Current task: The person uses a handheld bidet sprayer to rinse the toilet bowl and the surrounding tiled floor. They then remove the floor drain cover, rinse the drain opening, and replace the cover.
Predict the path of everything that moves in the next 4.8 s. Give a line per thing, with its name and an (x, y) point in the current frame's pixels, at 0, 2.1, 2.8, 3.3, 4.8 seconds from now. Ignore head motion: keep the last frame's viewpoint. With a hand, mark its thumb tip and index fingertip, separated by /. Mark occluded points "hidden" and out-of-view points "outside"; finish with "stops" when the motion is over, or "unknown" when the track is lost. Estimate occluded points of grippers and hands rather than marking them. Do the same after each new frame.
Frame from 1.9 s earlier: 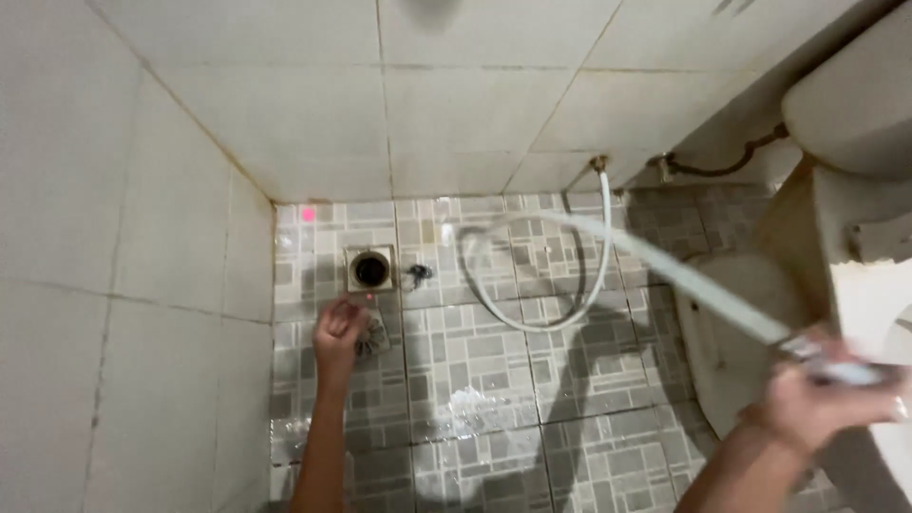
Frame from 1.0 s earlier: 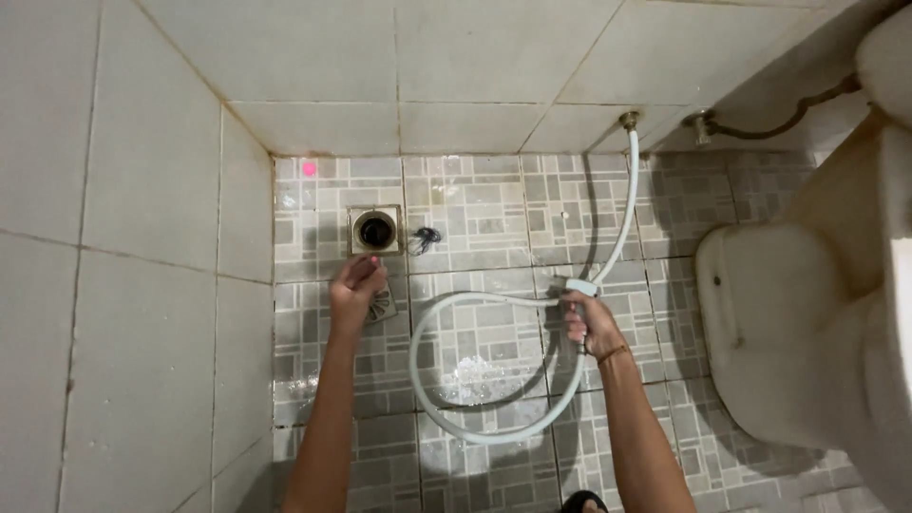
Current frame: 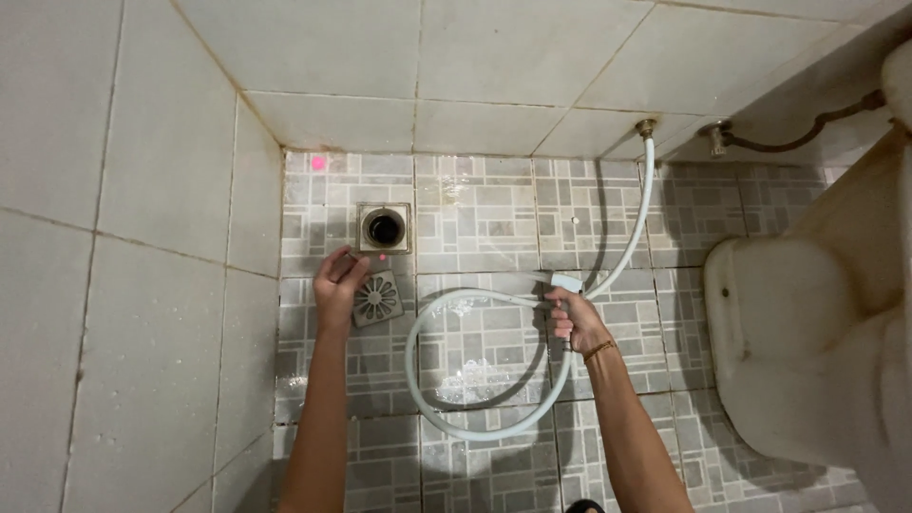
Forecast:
white handheld bidet sprayer: (566, 295) (808, 226) (490, 214) (471, 210) (523, 265)
small round metal drain strainer: hidden (314, 269) (335, 265) (335, 257) (379, 221)
left hand: (368, 258)/(350, 248) (341, 264)/(322, 251) (360, 260)/(342, 250) (357, 250)/(338, 238) (373, 217)/(364, 213)
right hand: (546, 295)/(560, 303) (751, 146)/(740, 164) (475, 224)/(483, 233) (455, 223)/(463, 231) (514, 240)/(508, 263)

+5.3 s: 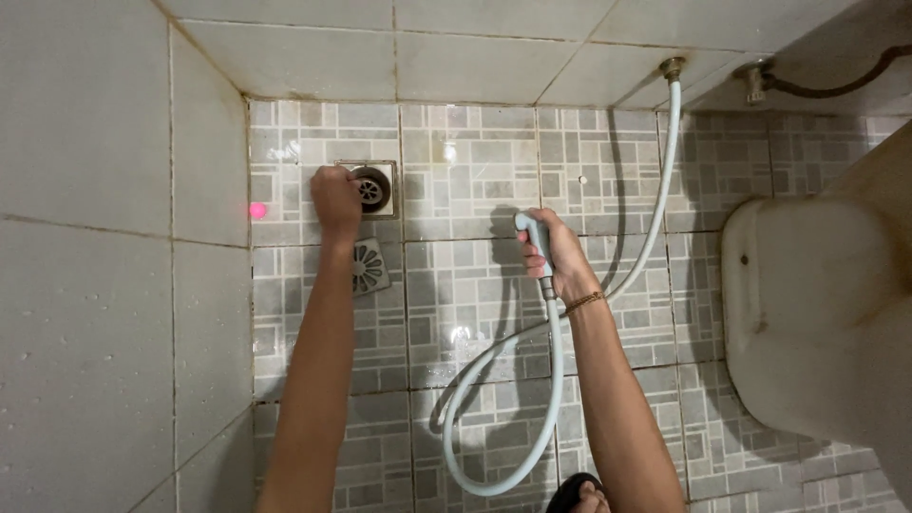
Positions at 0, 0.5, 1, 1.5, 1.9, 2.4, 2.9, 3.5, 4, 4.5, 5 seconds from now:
white handheld bidet sprayer: (536, 238) (537, 238) (534, 239) (545, 249) (558, 248) (558, 245) (559, 242) (542, 246) (535, 251) (548, 257) (539, 260)
square slotted metal drain cover: (363, 268) (363, 268) (363, 268) (363, 268) (363, 268) (363, 268) (363, 268) (363, 265) (369, 247) (372, 185) (373, 184)
left hand: (355, 179)/(352, 185) (355, 193)/(330, 170) (358, 196)/(323, 156) (352, 186)/(342, 169) (349, 163)/(349, 179) (349, 179)/(350, 178) (361, 175)/(355, 176) (364, 286)/(355, 233) (357, 272)/(367, 217) (358, 217)/(372, 164) (386, 203)/(388, 177)
right hand: (528, 210)/(518, 236) (529, 208)/(518, 234) (524, 211)/(514, 236) (541, 220)/(529, 245) (555, 222)/(540, 245) (556, 219)/(541, 241) (560, 216)/(543, 238) (539, 210)/(523, 242) (535, 213)/(518, 251) (553, 218)/(530, 256) (551, 223)/(523, 262)

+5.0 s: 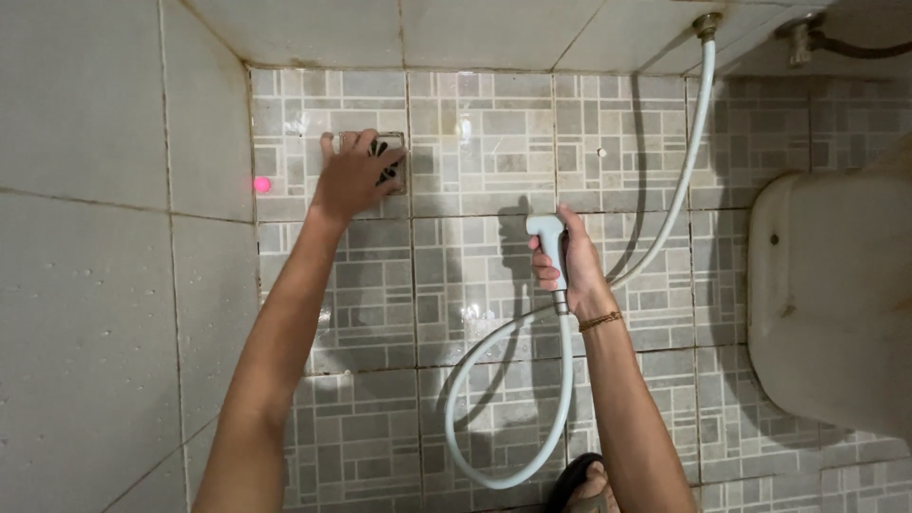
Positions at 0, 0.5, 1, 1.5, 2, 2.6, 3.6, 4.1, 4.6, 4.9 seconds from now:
white handheld bidet sprayer: (550, 244) (535, 250) (552, 266) (529, 269) (544, 257) (568, 272) outside hidden hidden hidden
left hand: (393, 182)/(395, 155) (420, 193)/(418, 191) (531, 183)/(538, 201) (435, 192)/(443, 191) (336, 205)/(335, 205) (309, 182)/(306, 167) (550, 191)/(527, 248) unknown
right hand: (563, 204)/(533, 245) (546, 220)/(522, 255) (593, 242)/(538, 268) (570, 243)/(520, 271) (572, 244)/(533, 258) (596, 263)/(556, 269) outside unknown

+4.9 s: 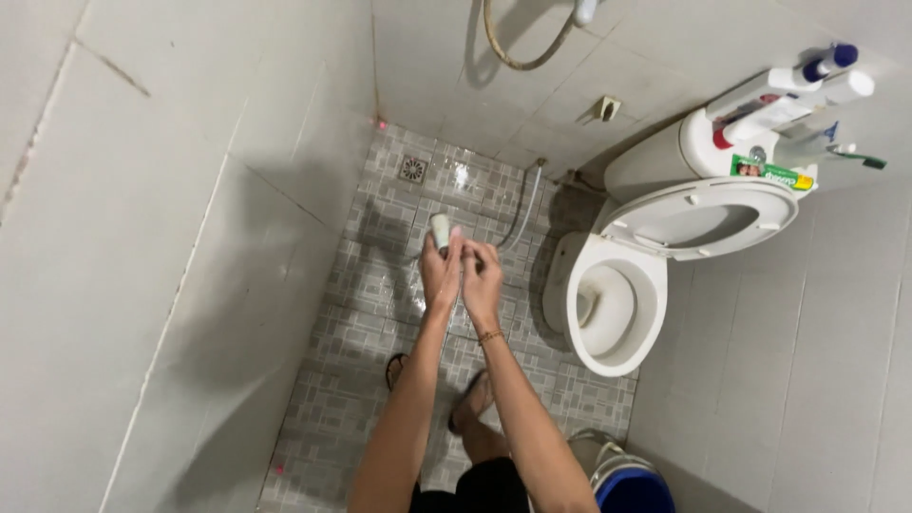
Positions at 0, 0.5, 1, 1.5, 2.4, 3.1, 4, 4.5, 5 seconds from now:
white handheld bidet sprayer: (440, 234) (444, 268) (388, 246) (404, 245) (567, 272) (547, 325) (635, 339) (581, 341) (596, 341)
left hand: (462, 230)/(449, 232) (451, 270)/(447, 273) (402, 254)/(412, 265) (420, 246)/(420, 250) (520, 302)/(505, 250) (302, 374)/(305, 362) (505, 363)/(507, 355) (449, 410)/(453, 398) (435, 427)/(437, 420)
right hand: (472, 245)/(465, 239) (429, 203)/(427, 218) (408, 219)/(397, 209) (461, 261)/(446, 245) (553, 260)/(544, 271) (529, 325)/(530, 333) (604, 340)/(608, 355) (559, 345)/(569, 353) (568, 341)/(578, 355)

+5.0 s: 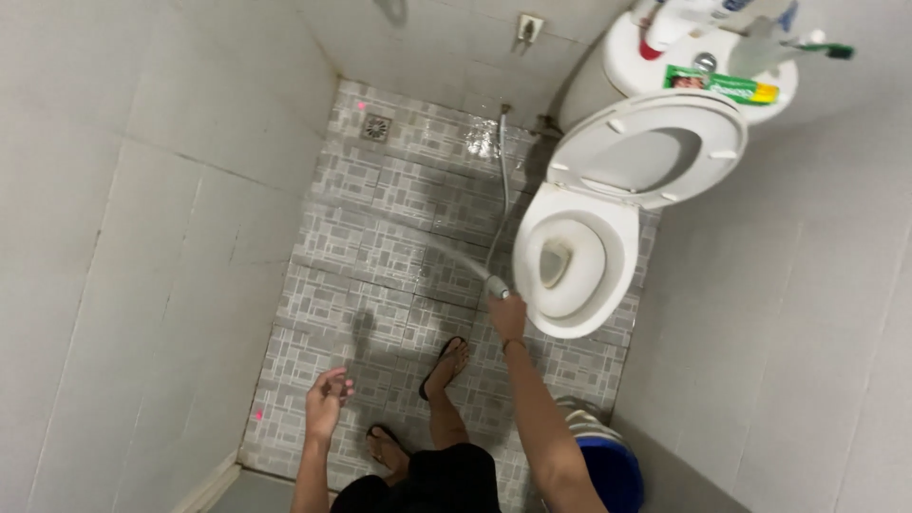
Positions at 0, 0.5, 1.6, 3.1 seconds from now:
white handheld bidet sprayer: (497, 289) (541, 251) (541, 0) outside
left hand: (339, 375)/(346, 368) (390, 345)/(395, 337) (462, 100)/(463, 108) outside
right hand: (489, 293)/(497, 308) (538, 245)/(533, 247) (541, 35)/(558, 29) outside

